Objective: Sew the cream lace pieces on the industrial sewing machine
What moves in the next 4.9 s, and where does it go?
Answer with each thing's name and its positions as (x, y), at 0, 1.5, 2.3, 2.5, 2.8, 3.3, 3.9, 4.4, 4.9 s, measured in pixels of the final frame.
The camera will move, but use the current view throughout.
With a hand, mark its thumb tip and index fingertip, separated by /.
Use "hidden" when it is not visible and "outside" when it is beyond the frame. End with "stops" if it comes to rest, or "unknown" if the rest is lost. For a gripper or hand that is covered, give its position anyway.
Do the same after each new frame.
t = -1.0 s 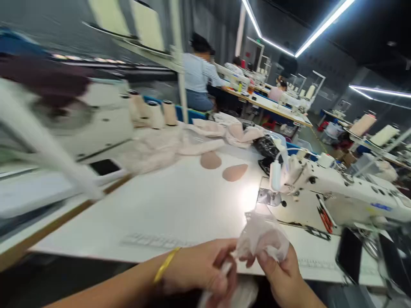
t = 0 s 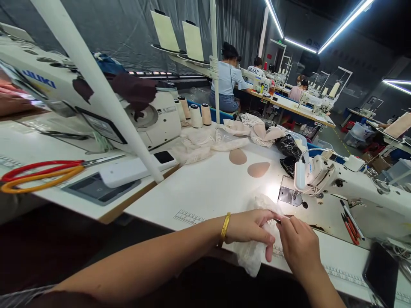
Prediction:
cream lace piece: hidden (271, 205) (257, 209) (257, 211) (256, 209) (268, 213) (272, 217) (266, 209) (281, 207)
tan teardrop fabric pad: (238, 157) (238, 157) (239, 157) (239, 157) (240, 158) (266, 195) (272, 211) (267, 200) (280, 206)
black thread snips: (283, 219) (333, 228) stops
right hand: (284, 224)/(282, 227) (291, 214)/(290, 206) (288, 208)/(288, 216) (287, 207)/(289, 205) (287, 206)/(286, 201) (294, 201)/(287, 202) (292, 215)/(292, 209) (286, 211)/(277, 214) (294, 213)/(284, 209)

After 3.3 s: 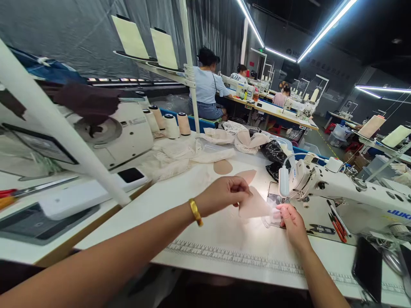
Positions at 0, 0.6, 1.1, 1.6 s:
cream lace piece: (257, 224) (260, 228) (254, 220) (271, 216)
tan teardrop fabric pad: (253, 205) (259, 222) (254, 210) (269, 213)
left hand: (248, 191)/(245, 192) (264, 226)/(265, 216) (247, 221)/(241, 218) (266, 220)/(259, 220)
right hand: (283, 207)/(276, 209) (281, 223)/(281, 217) (275, 219)/(266, 223) (284, 220)/(274, 217)

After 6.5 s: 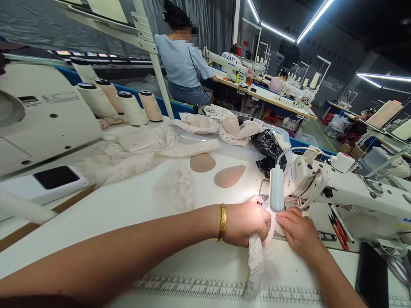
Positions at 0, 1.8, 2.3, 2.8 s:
cream lace piece: (262, 248) (269, 231) (276, 227) (277, 223)
right hand: (285, 224)/(273, 224) (286, 230)/(280, 238) (294, 221)/(284, 217) (295, 219)/(286, 211)

